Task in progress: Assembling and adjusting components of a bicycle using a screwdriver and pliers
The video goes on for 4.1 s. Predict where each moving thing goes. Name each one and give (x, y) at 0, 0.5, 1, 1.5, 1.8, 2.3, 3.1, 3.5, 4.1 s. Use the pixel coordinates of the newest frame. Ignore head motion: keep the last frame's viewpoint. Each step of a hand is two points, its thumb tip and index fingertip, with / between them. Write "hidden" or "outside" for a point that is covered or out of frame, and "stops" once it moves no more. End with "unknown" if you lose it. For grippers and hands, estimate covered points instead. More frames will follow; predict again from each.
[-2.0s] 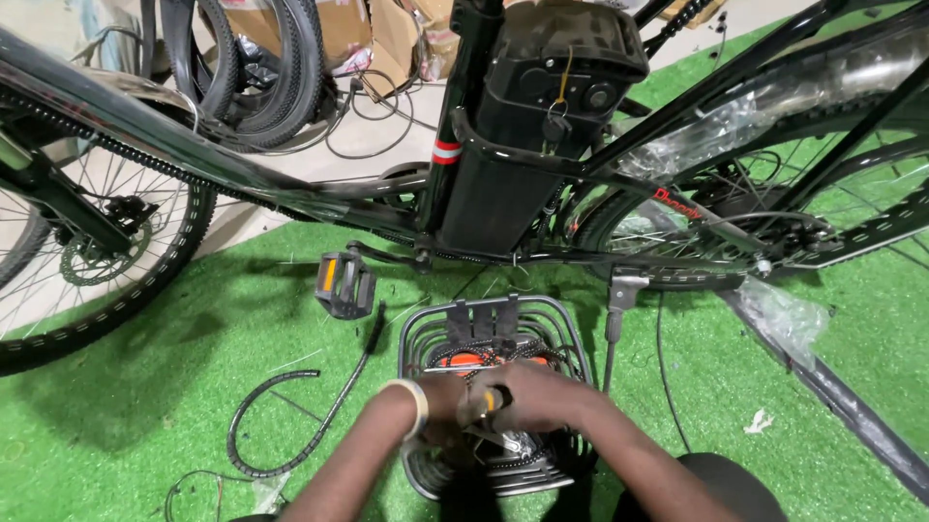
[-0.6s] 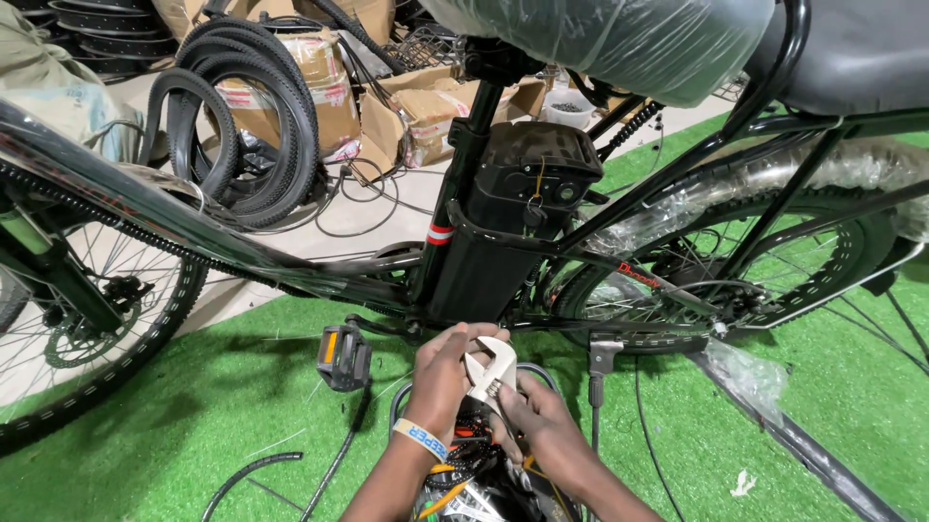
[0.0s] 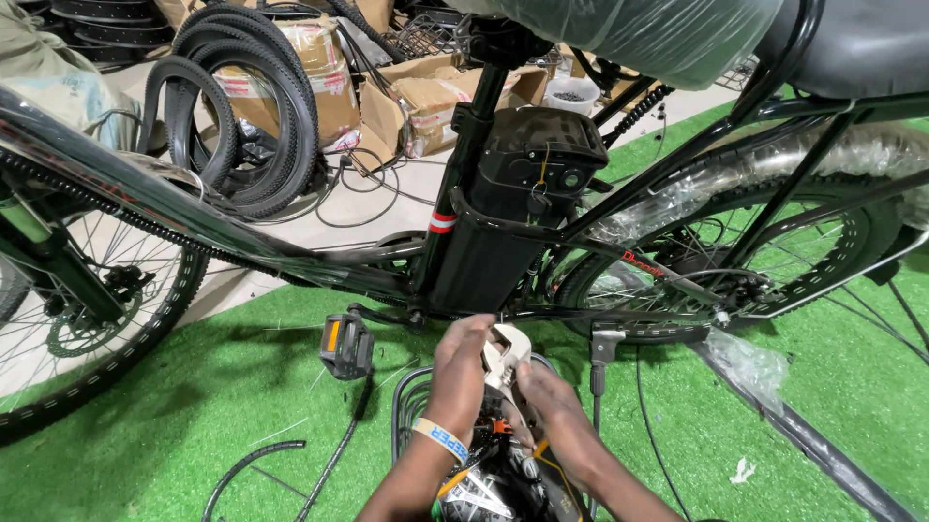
adjustable wrench with black and yellow handle: (533, 442) (551, 427) (570, 428) (582, 414) (570, 407) (569, 409) (547, 406) (541, 398) (520, 383)
left hand: (485, 333)/(501, 324) (514, 368)/(523, 374) (360, 284)/(375, 288) (352, 305)/(359, 300) (451, 425)/(476, 409) (510, 342)/(504, 327) (523, 323)/(527, 309) (523, 314)/(530, 302) (503, 289)/(510, 294)
right hand: (522, 368)/(492, 376) (537, 349)/(520, 370) (548, 343)/(542, 377) (572, 327)/(566, 354) (564, 331)/(555, 350) (552, 327)/(551, 354) (531, 342)/(516, 348) (532, 335)/(515, 340) (515, 327)/(502, 335)

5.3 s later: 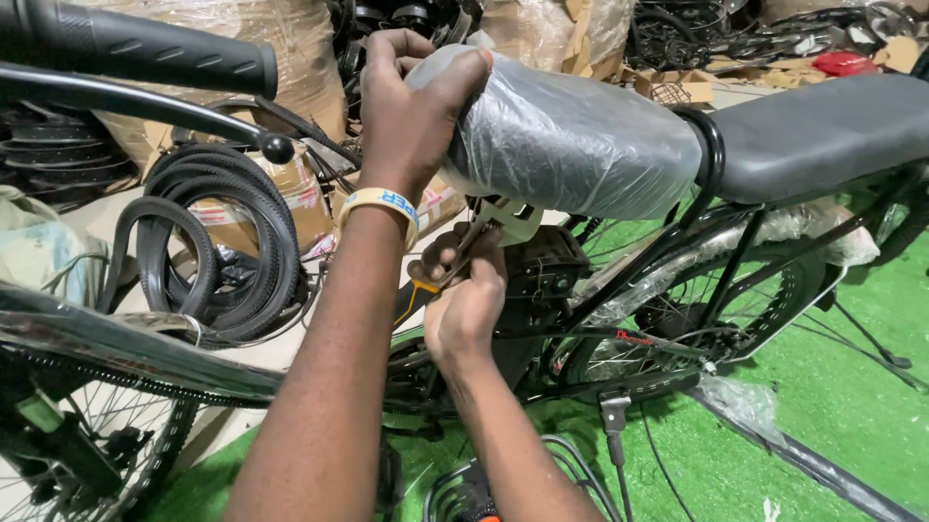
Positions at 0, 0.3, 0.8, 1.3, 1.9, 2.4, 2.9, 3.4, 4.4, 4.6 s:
adjustable wrench with black and yellow handle: (433, 283) (428, 280) (465, 305) (447, 297) (447, 295) (449, 295) (450, 294) (450, 287) (523, 304) (506, 306)
right hand: (476, 238)/(465, 241) (497, 228)/(456, 248) (505, 252)/(473, 279) (508, 244)/(468, 267) (473, 264)/(467, 254) (468, 278)/(477, 250) (497, 248)/(463, 266) (504, 240)/(463, 256) (531, 240)/(520, 276) (528, 241)/(504, 288)

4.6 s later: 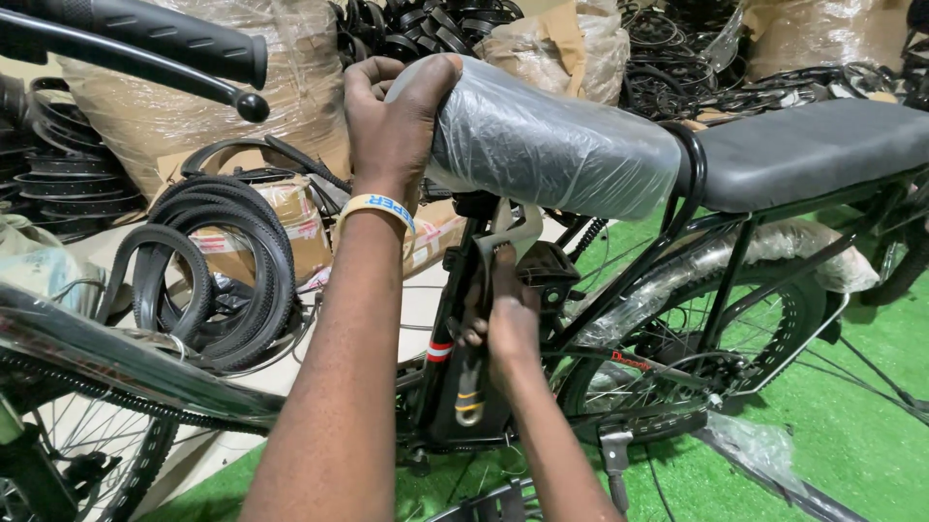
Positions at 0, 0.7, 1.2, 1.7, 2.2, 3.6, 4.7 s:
adjustable wrench with black and yellow handle: (483, 316) (455, 301) (478, 288) (476, 292) (478, 322) (403, 235) (445, 252)
left hand: (448, 65)/(405, 71) (484, 238)/(482, 174) (498, 207)/(479, 176) (505, 207)/(485, 178) (511, 217)/(489, 175) (484, 161)/(483, 131) (504, 206)/(499, 166)
right hand: (506, 247)/(482, 298) (465, 271)/(436, 270) (463, 285)/(435, 287) (471, 289)/(443, 294) (516, 300)/(487, 308) (439, 248)/(404, 259) (442, 244)/(415, 257)

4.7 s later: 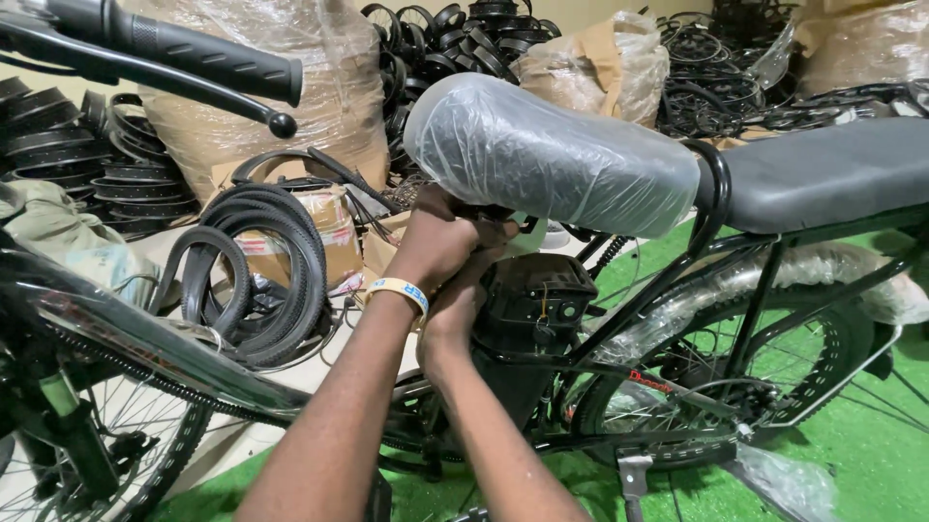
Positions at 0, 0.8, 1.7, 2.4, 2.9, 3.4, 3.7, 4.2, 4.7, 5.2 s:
adjustable wrench with black and yellow handle: (464, 276) (451, 299) (430, 271) (435, 297) (457, 313) (451, 313) (424, 305) (420, 295) (429, 326) (411, 291)
left hand: (520, 236)/(518, 196) (516, 240)/(511, 203) (504, 217)/(481, 218) (502, 243)/(507, 199) (525, 252)/(523, 206) (520, 247)/(513, 196) (462, 275)/(461, 230) (379, 328)/(361, 314) (402, 360)/(405, 352) (370, 322)/(366, 296)
right hand: (462, 267)/(435, 279) (467, 279)/(431, 288) (471, 241)/(436, 226) (459, 256)/(433, 244) (483, 266)/(459, 256) (474, 283)/(461, 278) (467, 262)/(449, 260) (497, 260)/(443, 270) (490, 279)/(445, 298) (472, 262)/(433, 260)

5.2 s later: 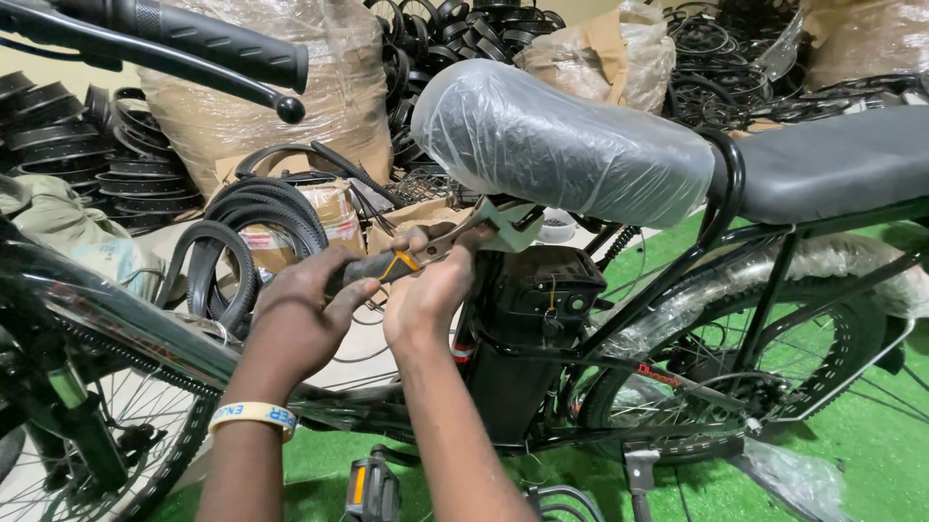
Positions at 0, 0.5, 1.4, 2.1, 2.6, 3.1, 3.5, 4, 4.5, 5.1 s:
adjustable wrench with black and yellow handle: (411, 258) (395, 198) (397, 191) (460, 295) (398, 259) (392, 238) (398, 246) (400, 228) (416, 225) (422, 244)
left hand: (371, 286)/(368, 263) (332, 206)/(305, 159) (354, 193)/(254, 163) (432, 331)/(419, 338) (352, 292)/(344, 274) (343, 269)/(326, 238) (348, 275)/(336, 246) (345, 253)/(338, 223) (366, 248)/(357, 222) (379, 269)/(375, 247)
right hand: (469, 231)/(432, 229) (459, 202)/(429, 175) (479, 183)/(435, 170) (518, 237)/(453, 260) (457, 234)/(416, 231) (474, 219)/(424, 209) (466, 230)/(426, 216) (470, 212)/(433, 200) (502, 198)/(449, 194) (487, 211)/(457, 204)

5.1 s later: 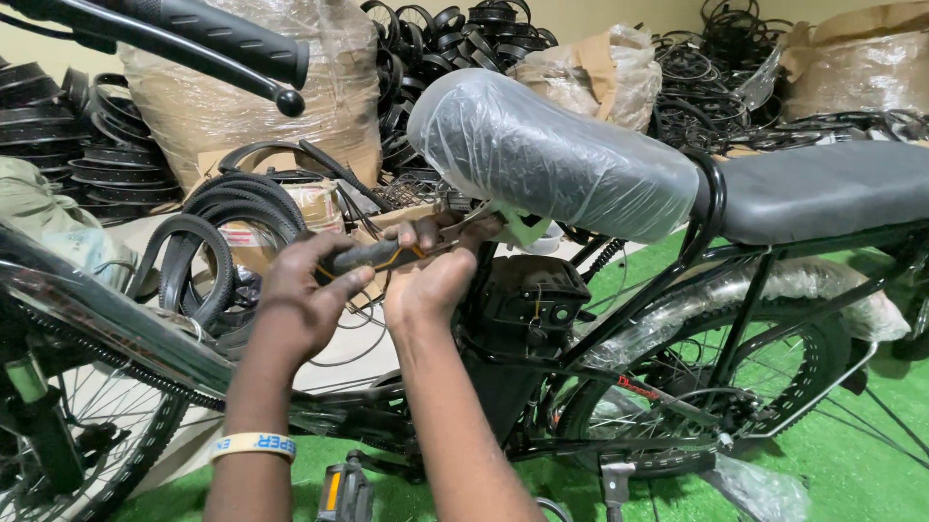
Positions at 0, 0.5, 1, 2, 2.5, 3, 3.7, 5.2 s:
adjustable wrench with black and yellow handle: (411, 248) (398, 280) (383, 258) (383, 253) (392, 250) (394, 241) (407, 203) (459, 297)
left hand: (366, 270)/(363, 248) (361, 304)/(358, 288) (335, 277)/(331, 252) (336, 274)/(331, 252) (343, 264)/(341, 239) (347, 260)/(340, 231) (351, 206)/(282, 162) (435, 343)/(420, 355)
right hand: (477, 218)/(448, 210) (480, 249)/(419, 248) (459, 238)/(417, 225) (468, 231)/(412, 218) (480, 218)/(431, 210) (480, 217)/(449, 201) (502, 197)/(443, 181) (499, 246)/(454, 262)

